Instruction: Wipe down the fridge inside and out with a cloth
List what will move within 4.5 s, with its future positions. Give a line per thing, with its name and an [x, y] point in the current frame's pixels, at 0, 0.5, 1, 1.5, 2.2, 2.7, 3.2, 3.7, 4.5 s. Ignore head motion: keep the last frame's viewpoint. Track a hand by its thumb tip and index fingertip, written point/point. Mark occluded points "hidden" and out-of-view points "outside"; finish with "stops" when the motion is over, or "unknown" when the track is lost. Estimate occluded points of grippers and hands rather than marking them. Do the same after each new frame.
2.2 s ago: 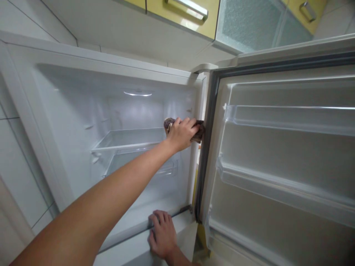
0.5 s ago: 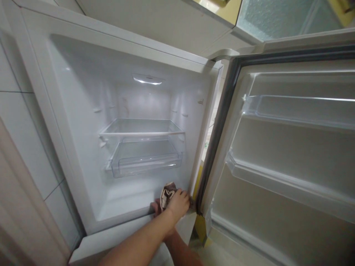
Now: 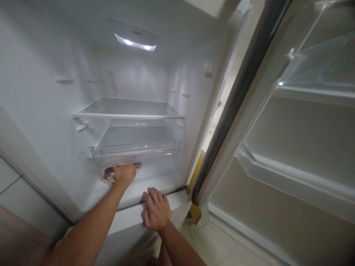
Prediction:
brown and cream patterned cloth: [119, 172] [123, 168] [157, 173] [150, 171] [139, 168] [132, 178] [122, 189] [110, 204] [112, 189]
left hand: [135, 168]/[135, 165] [140, 165]/[138, 160] [160, 174]/[159, 168] unknown

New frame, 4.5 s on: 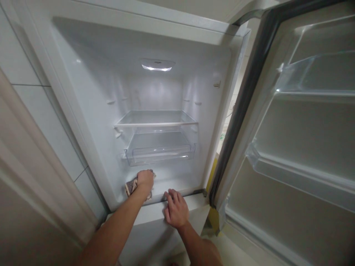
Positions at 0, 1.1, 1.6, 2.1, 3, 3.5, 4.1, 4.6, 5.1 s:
brown and cream patterned cloth: [138, 185] [138, 179] [162, 188] [151, 225] [149, 180] [144, 181] [139, 181] [105, 180] outside
left hand: [155, 180]/[151, 175] [153, 173]/[149, 170] [174, 181]/[170, 180] [145, 209]/[149, 200] [131, 216]/[132, 197] [128, 217]/[133, 197] [129, 218]/[135, 207] [129, 217]/[132, 210] [128, 217]/[132, 211]
right hand: [167, 208]/[164, 193] [168, 208]/[165, 193] [168, 208]/[166, 197] [155, 208]/[150, 201] [147, 179]/[150, 171] unknown

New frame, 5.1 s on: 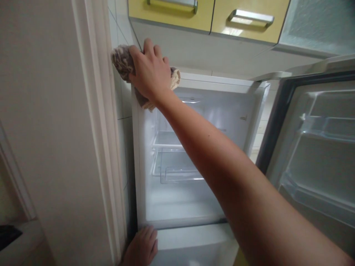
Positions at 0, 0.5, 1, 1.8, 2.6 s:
brown and cream patterned cloth: [144, 74] [144, 205] [156, 224] [171, 223] [188, 221]
left hand: [154, 239]/[157, 234] [152, 239]/[155, 237] [152, 242]/[153, 242] [153, 235]/[154, 234] [154, 236]/[157, 233]
right hand: [134, 51]/[143, 73] [133, 210]/[133, 198] [153, 231]/[151, 215] [167, 231]/[163, 216] [184, 228]/[179, 212]

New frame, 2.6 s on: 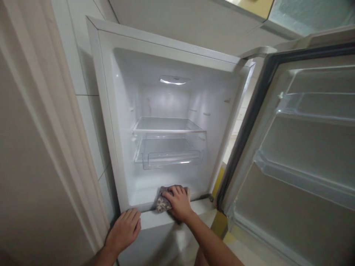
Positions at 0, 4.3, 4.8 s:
brown and cream patterned cloth: [172, 201] [161, 199] [171, 213]
left hand: [138, 217]/[141, 214] [142, 228]/[142, 214] [147, 228]/[144, 220]
right hand: [168, 207]/[163, 194] [155, 200]/[156, 188] unknown

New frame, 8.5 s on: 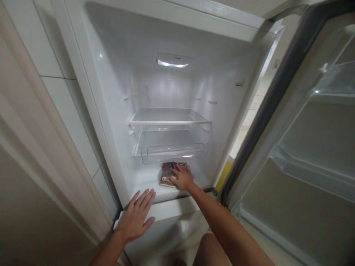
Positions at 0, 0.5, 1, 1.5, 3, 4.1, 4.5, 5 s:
brown and cream patterned cloth: [174, 174] [183, 162] [149, 167] [186, 170] [149, 166] [166, 179] [180, 174] [164, 170]
left hand: [154, 215]/[158, 195] [156, 223]/[157, 195] [155, 226]/[156, 195] [156, 222]/[157, 195] [155, 224]/[157, 197] [156, 220]/[157, 198] [156, 221]/[158, 197] [156, 224]/[156, 196]
right hand: [169, 177]/[171, 169] [171, 158]/[173, 156] [139, 168]/[142, 164] [177, 170]/[179, 164] [140, 171]/[142, 167] [161, 184]/[161, 174] [174, 177]/[175, 169] unknown

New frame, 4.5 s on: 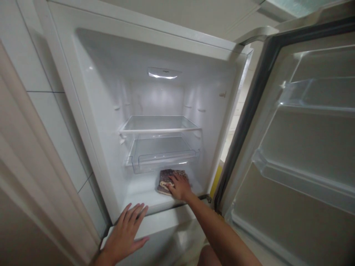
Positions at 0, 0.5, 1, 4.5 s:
brown and cream patterned cloth: [172, 183] [156, 179] [141, 176] [154, 196]

